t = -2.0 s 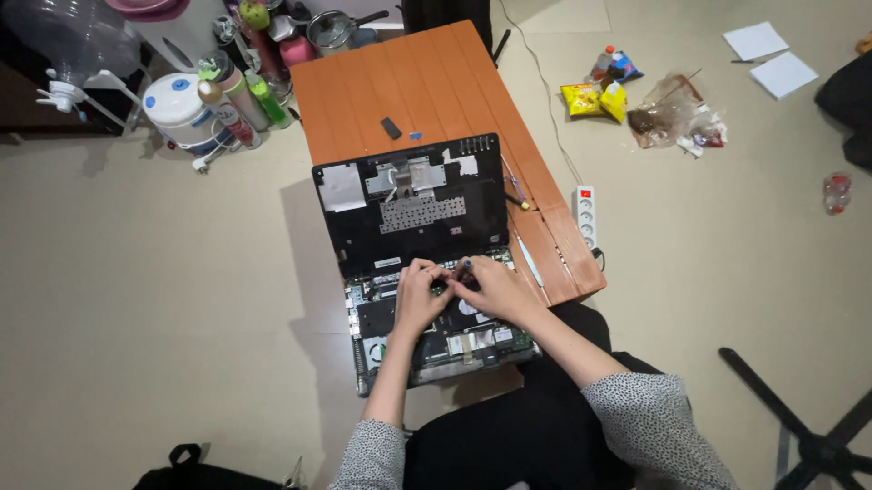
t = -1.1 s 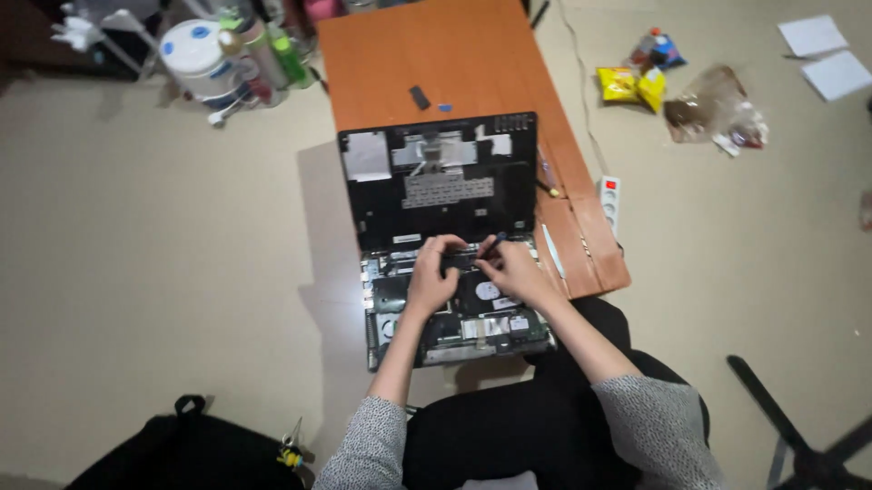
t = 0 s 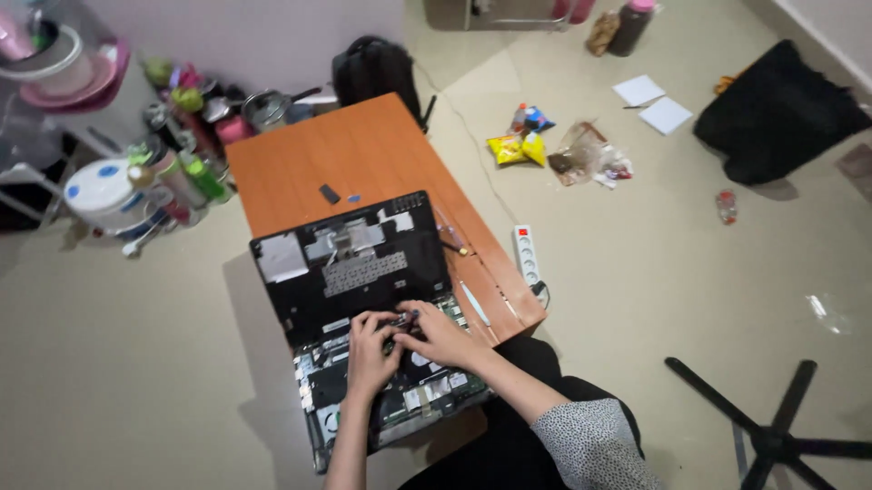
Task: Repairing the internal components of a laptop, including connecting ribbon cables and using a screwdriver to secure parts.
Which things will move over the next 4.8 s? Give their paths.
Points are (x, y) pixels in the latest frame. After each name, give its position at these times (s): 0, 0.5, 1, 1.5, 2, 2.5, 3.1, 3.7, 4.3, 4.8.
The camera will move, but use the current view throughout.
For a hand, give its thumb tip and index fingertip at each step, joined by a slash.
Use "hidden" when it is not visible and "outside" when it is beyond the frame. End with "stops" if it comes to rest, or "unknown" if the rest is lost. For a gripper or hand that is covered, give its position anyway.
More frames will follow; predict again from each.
right hand: (397, 342)/(400, 310) (527, 241)/(570, 200) (507, 241)/(526, 198) (490, 250)/(483, 229) (418, 330)/(413, 310) (412, 337)/(408, 335) (414, 340)/(414, 342) (412, 336)/(407, 330) stops

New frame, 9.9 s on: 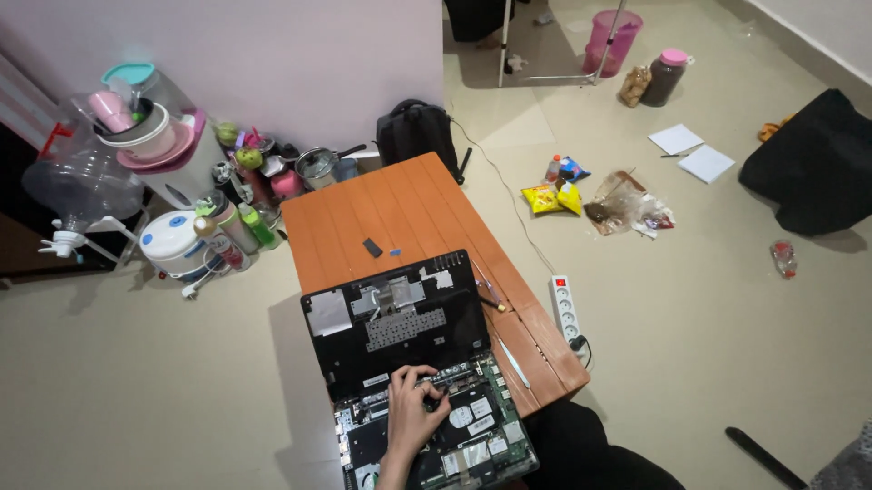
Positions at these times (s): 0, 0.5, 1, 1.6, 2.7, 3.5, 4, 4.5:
left hand: (445, 401)/(436, 411) (448, 404)/(439, 414) (449, 402)/(441, 411) (448, 401)/(440, 410) (452, 402)/(439, 408) (448, 403)/(439, 400) (450, 406)/(442, 404) (440, 410)/(439, 380)

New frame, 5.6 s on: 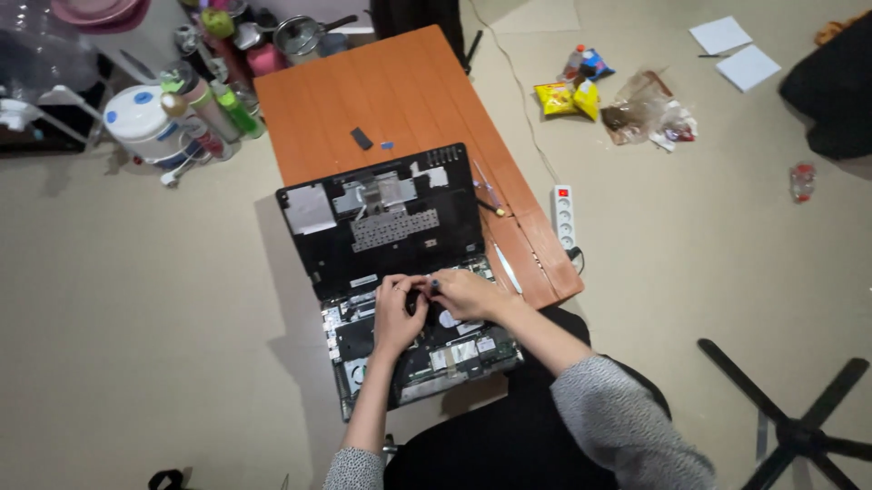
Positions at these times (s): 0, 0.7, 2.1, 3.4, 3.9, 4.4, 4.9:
small blue-handled screwdriver: (433, 284) (444, 283) (517, 225) (527, 190) (474, 307) (462, 309) (457, 313)
right hand: (434, 299)/(438, 296) (432, 302)/(433, 296) (513, 228)/(512, 225) (534, 207)/(530, 198) (482, 308)/(482, 309) (465, 313)/(468, 317) (463, 317)/(462, 317)

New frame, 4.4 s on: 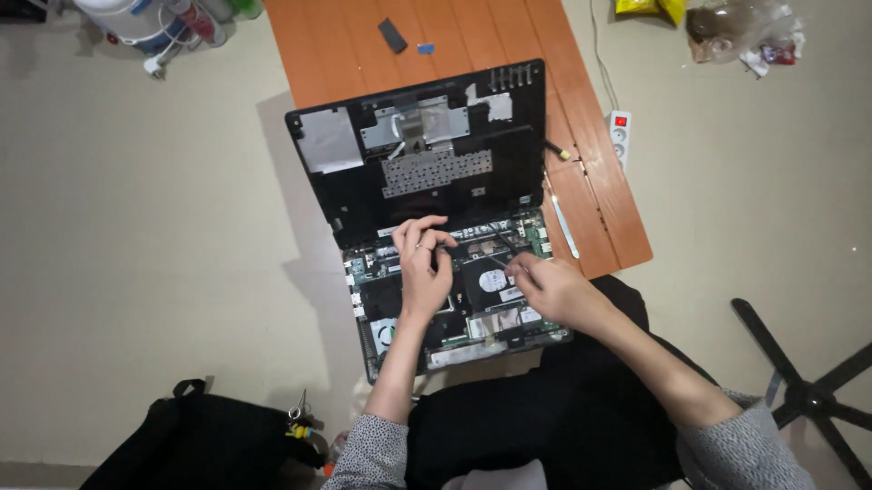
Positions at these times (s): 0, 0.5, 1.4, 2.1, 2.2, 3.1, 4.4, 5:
small blue-handled screwdriver: (505, 265) (498, 269) (491, 264) (492, 262) (493, 262) (493, 265) (490, 261) (489, 254)
right hand: (511, 273)/(510, 273) (507, 276)/(503, 272) (501, 280)/(511, 289) (508, 264)/(501, 272) (507, 265)/(501, 271) (510, 274)/(502, 271) (510, 277)/(505, 278) (532, 253)/(494, 251)

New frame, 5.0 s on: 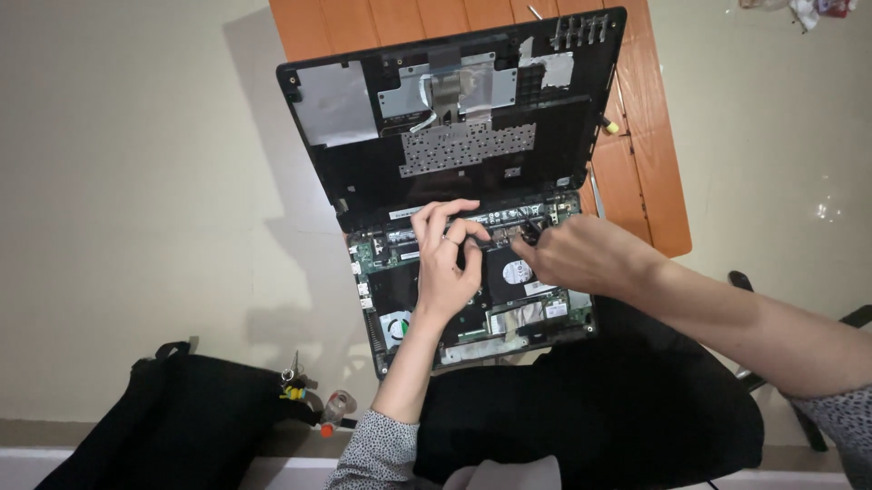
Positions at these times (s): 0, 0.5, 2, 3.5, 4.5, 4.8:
small blue-handled screwdriver: (515, 240) (517, 247) (517, 248) (504, 242) (604, 234) (589, 240)
left hand: (470, 240)/(485, 241) (470, 240)/(485, 243) (472, 242)/(485, 243) (475, 241)/(490, 243) (493, 250)/(500, 249) (487, 249)/(502, 252)
right hand: (566, 243)/(520, 236) (541, 260)/(524, 253) (541, 259)/(526, 259) (540, 250)/(536, 259) (594, 259)/(599, 248) (580, 257)/(586, 233)

